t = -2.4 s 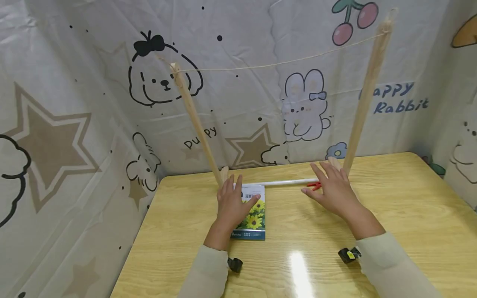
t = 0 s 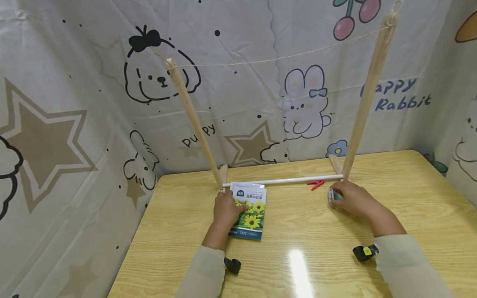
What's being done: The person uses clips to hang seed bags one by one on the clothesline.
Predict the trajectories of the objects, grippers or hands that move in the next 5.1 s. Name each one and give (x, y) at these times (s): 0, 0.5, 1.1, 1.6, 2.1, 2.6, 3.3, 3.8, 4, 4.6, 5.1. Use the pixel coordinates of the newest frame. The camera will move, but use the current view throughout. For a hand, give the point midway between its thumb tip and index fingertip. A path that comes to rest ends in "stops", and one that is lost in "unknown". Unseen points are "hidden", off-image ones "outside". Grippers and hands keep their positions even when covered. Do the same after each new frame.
sunflower seed packet: (247, 213) (247, 212) (246, 212) (244, 212) (245, 208) (245, 206) (246, 200) (245, 195) (244, 193) (243, 190) (242, 187)
left hand: (239, 198) (239, 199) (235, 198) (234, 195) (233, 192) (232, 188) (233, 185) (231, 181) (229, 180) (228, 178) (226, 176)
right hand: (325, 196) (328, 196) (326, 191) (324, 190) (323, 187) (322, 186) (321, 184) stops

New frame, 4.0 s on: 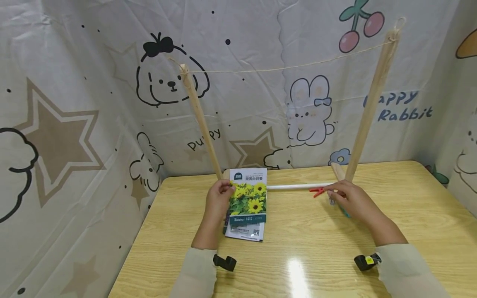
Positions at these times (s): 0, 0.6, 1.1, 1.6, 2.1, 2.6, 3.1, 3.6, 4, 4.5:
sunflower seed packet: (248, 197) (248, 193) (247, 191) (241, 183) (239, 179) (236, 176) (235, 171) (232, 168) (231, 164) (229, 161)
gray clothespin: (331, 198) (332, 196) (330, 196) (331, 195) (331, 191) (332, 185) (333, 180) (333, 175) (333, 170) (331, 168)
left hand: (233, 184) (232, 181) (230, 179) (224, 172) (221, 168) (219, 165) (217, 161) (215, 158) (213, 154) (211, 150)
right hand: (324, 190) (325, 188) (323, 187) (323, 186) (323, 183) (324, 177) (324, 173) (326, 170) (326, 166) (324, 162)

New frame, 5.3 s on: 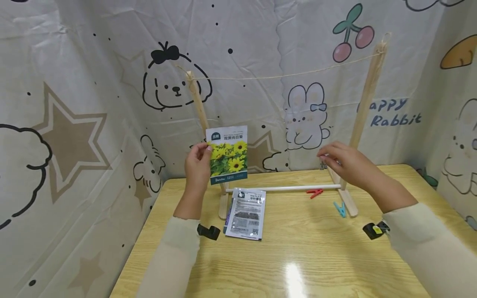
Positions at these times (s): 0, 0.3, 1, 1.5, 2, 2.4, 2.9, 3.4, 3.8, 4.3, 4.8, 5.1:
sunflower seed packet: (227, 155) (227, 153) (225, 146) (224, 142) (222, 137) (222, 133) (223, 128) (223, 124) (222, 124) (220, 121) stops
gray clothespin: (323, 162) (323, 159) (317, 152) (315, 147) (312, 140) (305, 134) (298, 127) (289, 118) (281, 110) (270, 96) (258, 82) (252, 77)
left hand: (210, 146) (209, 143) (207, 137) (206, 133) (204, 129) (203, 124) (204, 119) (204, 116) (203, 115) (202, 113) stops
right hand: (318, 159) (317, 156) (312, 149) (309, 144) (305, 137) (299, 133) (293, 125) (283, 115) (277, 106) (267, 93) (258, 79) (254, 72)

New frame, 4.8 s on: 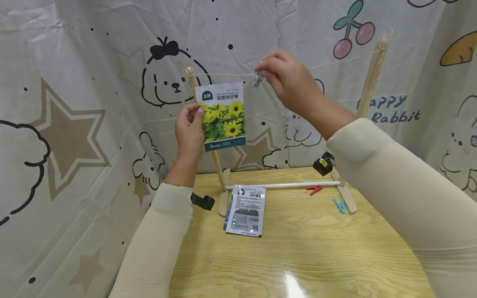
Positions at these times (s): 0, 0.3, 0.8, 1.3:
gray clothespin: (259, 79) (254, 73) (246, 66) (242, 67)
right hand: (259, 75) (255, 69) (248, 61) (243, 60)

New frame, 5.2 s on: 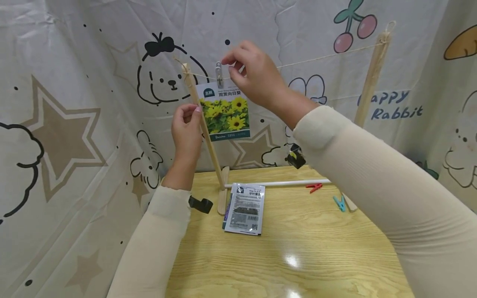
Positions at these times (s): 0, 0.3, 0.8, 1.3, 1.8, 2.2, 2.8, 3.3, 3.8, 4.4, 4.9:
left hand: (199, 108) (201, 110) (203, 113) (208, 116) (211, 118) (212, 120) (214, 125) (216, 129) (220, 133) (223, 137) (223, 139)
right hand: (228, 69) (235, 69) (244, 72) (250, 79) (259, 87) (263, 90) (268, 94) (273, 99) (280, 104) (286, 109) (287, 113)

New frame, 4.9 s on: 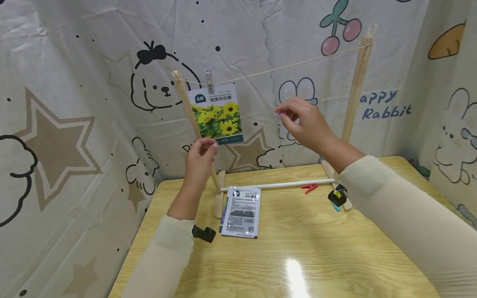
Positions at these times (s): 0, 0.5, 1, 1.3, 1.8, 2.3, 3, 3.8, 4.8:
left hand: (216, 143) (217, 147) (219, 151) (219, 153) (219, 157) (220, 162) (220, 167) (222, 173) (226, 181)
right hand: (277, 116) (279, 120) (282, 124) (284, 125) (284, 129) (282, 136) (285, 144) (289, 153) (299, 164)

